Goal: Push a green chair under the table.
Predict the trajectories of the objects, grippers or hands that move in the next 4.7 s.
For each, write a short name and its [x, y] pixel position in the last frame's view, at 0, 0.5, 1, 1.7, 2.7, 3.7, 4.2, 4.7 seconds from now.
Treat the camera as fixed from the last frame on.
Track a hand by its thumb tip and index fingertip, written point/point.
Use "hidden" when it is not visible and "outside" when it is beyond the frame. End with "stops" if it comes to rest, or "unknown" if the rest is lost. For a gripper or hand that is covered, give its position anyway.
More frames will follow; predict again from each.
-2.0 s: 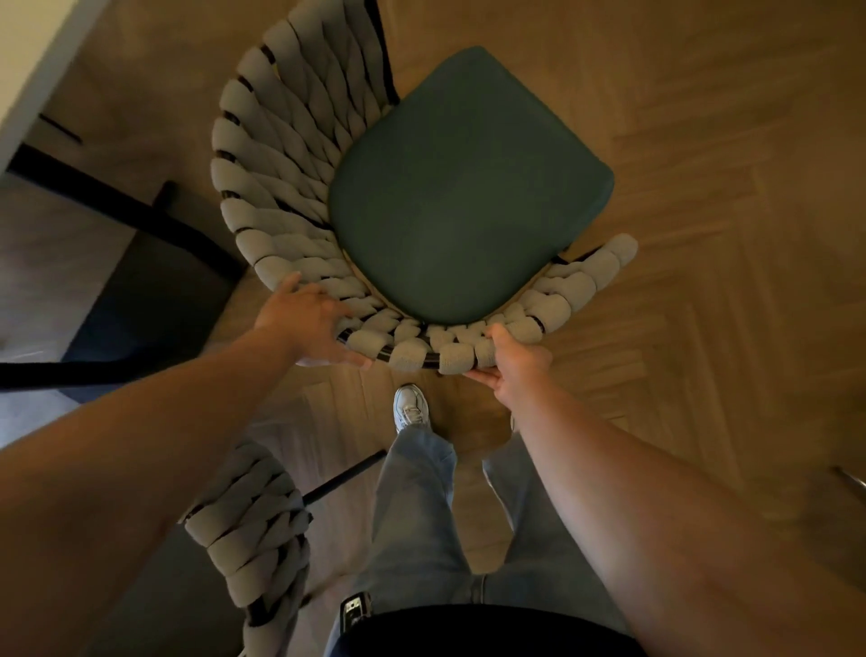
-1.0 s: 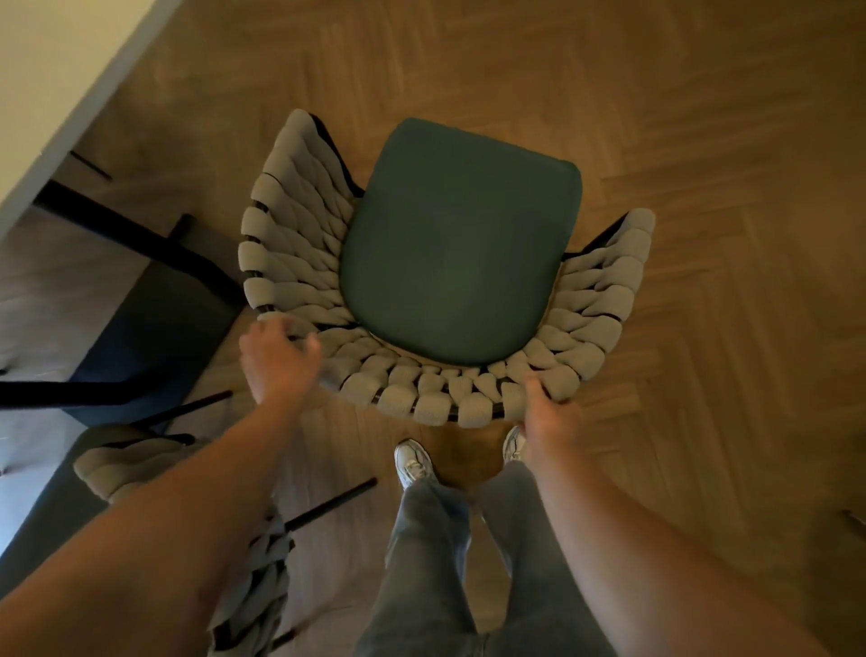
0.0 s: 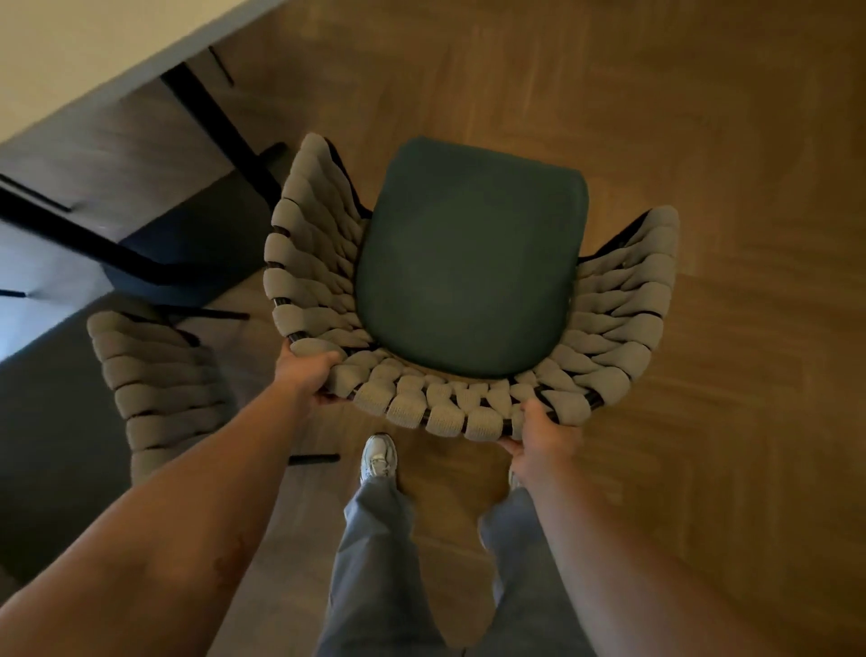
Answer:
green-seat chair with woven back: [467, 282] [419, 289] [411, 289] [392, 288] [366, 261] [355, 249] [354, 244] [352, 241]
left hand: [342, 357]/[310, 335] [349, 412]/[314, 412] [358, 401]/[343, 411] [375, 406]/[359, 409] [363, 355]/[353, 359] [344, 335]/[333, 340] [350, 330]/[336, 337] [329, 343]/[324, 349]
right hand: [519, 404]/[543, 399] [527, 367]/[543, 353] [515, 344]/[532, 341] [508, 323]/[509, 315] [457, 293]/[468, 282] [441, 274]/[456, 264] [444, 268]/[458, 260] [443, 275]/[454, 279]

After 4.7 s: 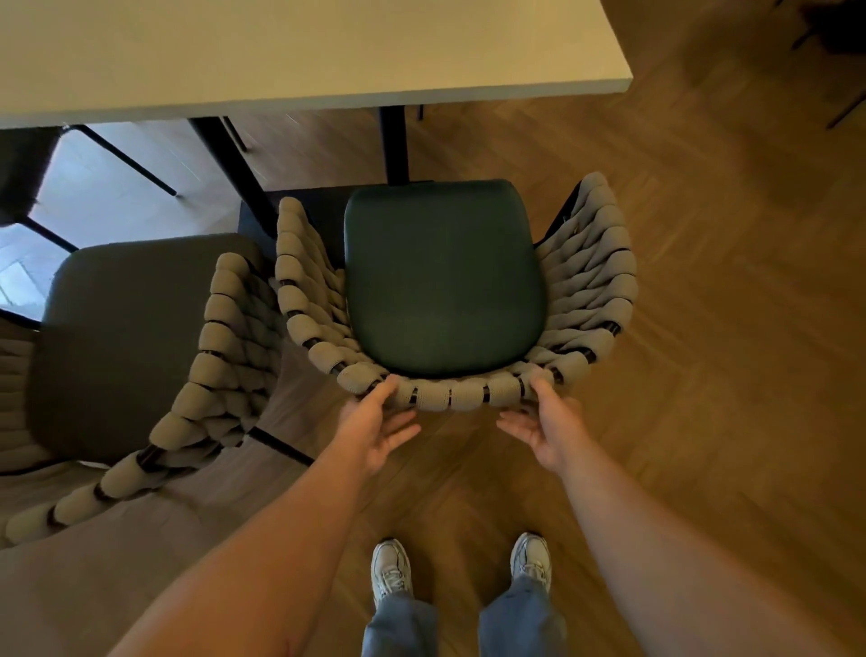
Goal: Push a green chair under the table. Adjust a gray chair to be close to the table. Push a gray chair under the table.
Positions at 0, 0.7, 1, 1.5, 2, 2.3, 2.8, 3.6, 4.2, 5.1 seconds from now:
gray-seat chair with woven back: [135, 373] [135, 373] [135, 373] [160, 370] [177, 371] [190, 342] [190, 328] [198, 326] [202, 326] [181, 300]
left hand: [398, 385]/[387, 385] outside/[176, 618] outside outside outside outside outside outside outside outside
right hand: [526, 380]/[532, 386] [332, 587]/[349, 552] [154, 574]/[191, 538] outside/[18, 539] [47, 491]/[75, 486] [75, 442]/[97, 443] [75, 407]/[94, 420] [112, 403]/[142, 405] [119, 402]/[158, 405] outside

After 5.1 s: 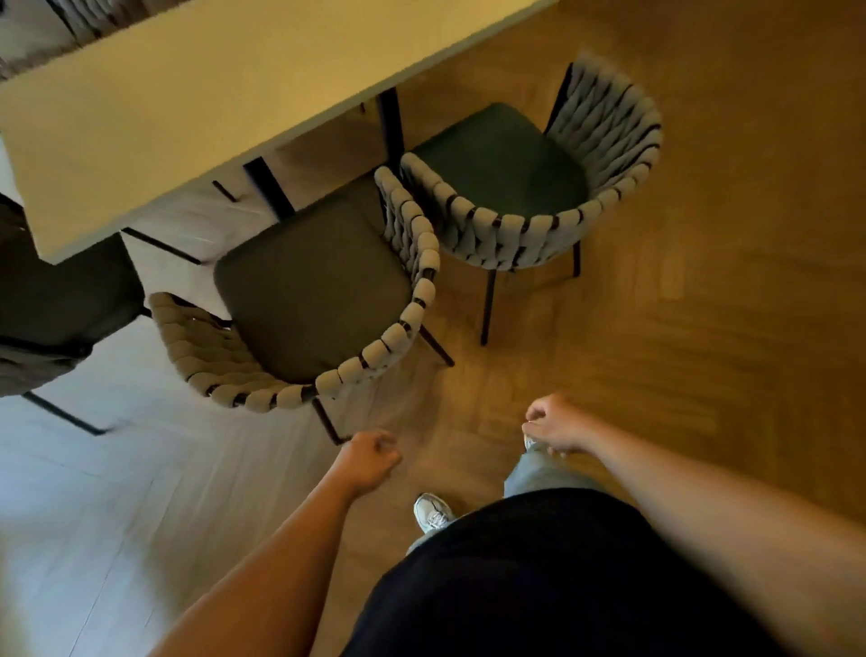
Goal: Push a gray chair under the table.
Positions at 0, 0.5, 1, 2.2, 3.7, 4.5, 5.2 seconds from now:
left hand: [397, 454]/[395, 440] [560, 326]/[550, 325] [756, 169]/[748, 173] outside outside outside outside
right hand: [522, 426]/[527, 423] [703, 352]/[697, 355] [847, 224]/[846, 230] outside outside outside outside

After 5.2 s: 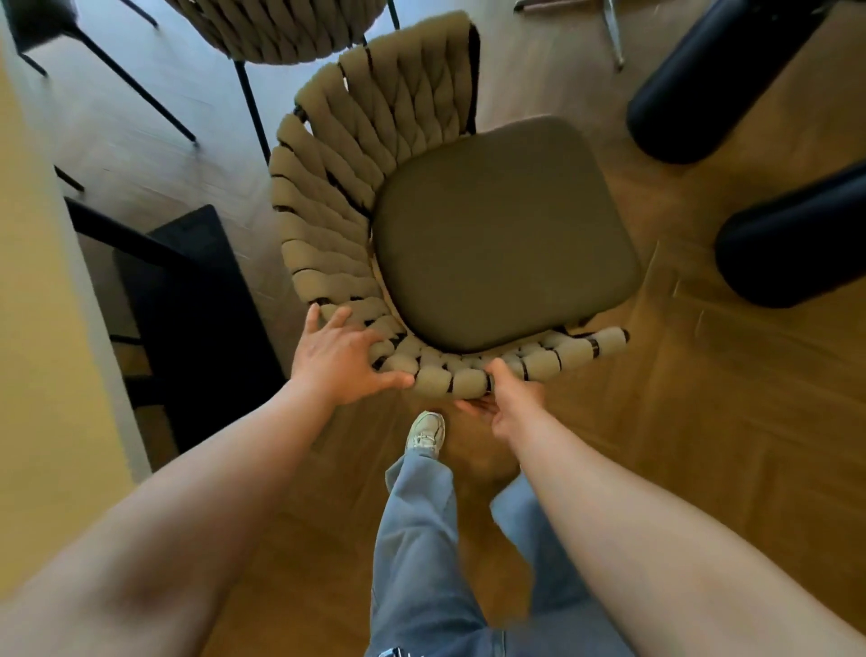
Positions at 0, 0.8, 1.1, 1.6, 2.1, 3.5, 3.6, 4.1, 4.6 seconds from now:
gray-seat chair with woven back: [460, 230] [471, 241] [468, 242] [467, 242] [444, 264] [376, 242] [375, 234] [380, 199] [385, 201]
left hand: [415, 375]/[382, 334] [361, 302]/[337, 309] [354, 282]/[313, 290] [365, 323]/[330, 322] [445, 385]/[410, 411] [467, 350]/[418, 367] [483, 323]/[431, 350] [518, 238]/[471, 284] [528, 215]/[482, 275]
right hand: [480, 366]/[486, 372] [504, 359]/[516, 385] [442, 349]/[445, 367] [480, 372]/[484, 376] [562, 330]/[568, 328] [497, 240]/[515, 229] [492, 213]/[505, 202] [480, 138]/[485, 121] [474, 140]/[477, 123]

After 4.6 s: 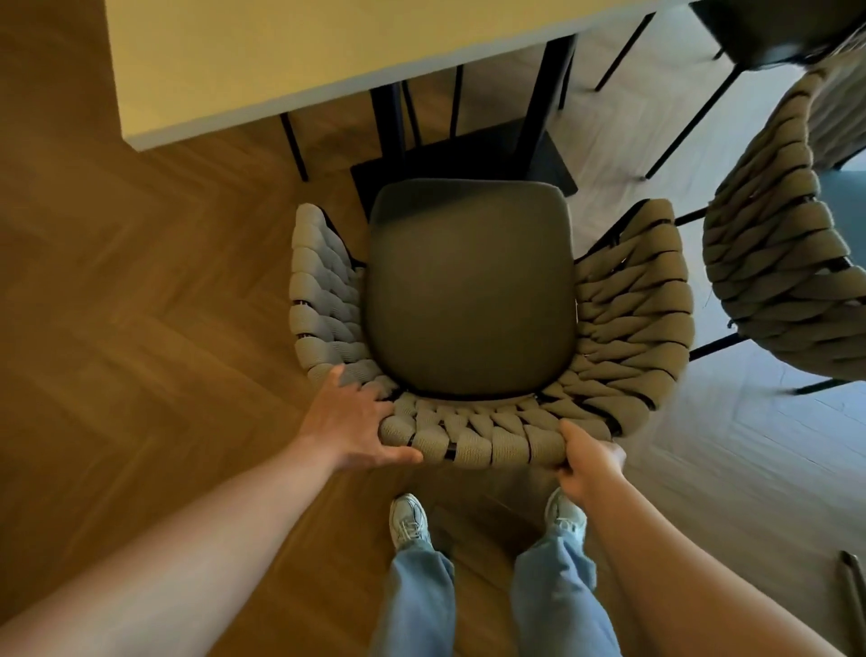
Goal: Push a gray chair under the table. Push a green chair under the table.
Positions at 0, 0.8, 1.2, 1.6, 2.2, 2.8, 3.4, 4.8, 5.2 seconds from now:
gray-seat chair with woven back: [480, 314] [455, 325] [454, 325] [441, 329] [442, 337] [441, 337] [433, 314] stops
left hand: [426, 455]/[397, 408] [433, 444]/[385, 422] [423, 455]/[378, 448] [404, 471]/[352, 459] [408, 487]/[361, 475] [423, 492]/[408, 491] [519, 607]/[506, 572] outside [855, 170]/[857, 162]
right hand: [550, 421]/[585, 433] [594, 391]/[604, 406] [585, 408]/[590, 409] [566, 427]/[574, 424] [572, 438]/[580, 435] [575, 436]/[584, 447] [678, 550]/[664, 541] outside outside

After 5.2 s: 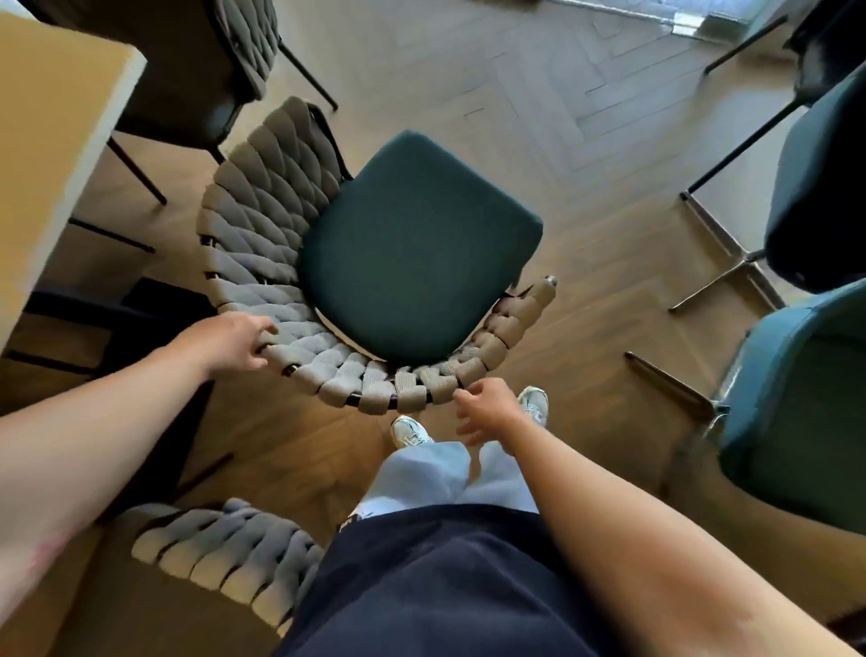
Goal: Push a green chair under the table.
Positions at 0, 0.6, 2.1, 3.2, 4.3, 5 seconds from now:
green-seat chair with woven back: [386, 264] [387, 268] [377, 307] [331, 351] [337, 357] [330, 353]
left hand: [270, 362]/[276, 330] [284, 383]/[292, 339] [430, 447]/[383, 433] [434, 425]/[398, 445] [447, 464]/[405, 460] [440, 455]/[393, 460]
right hand: [458, 393]/[461, 407] [428, 387]/[437, 391] [486, 365]/[512, 360] [435, 328]/[442, 303] [451, 336]/[451, 319] [443, 333]/[444, 316]

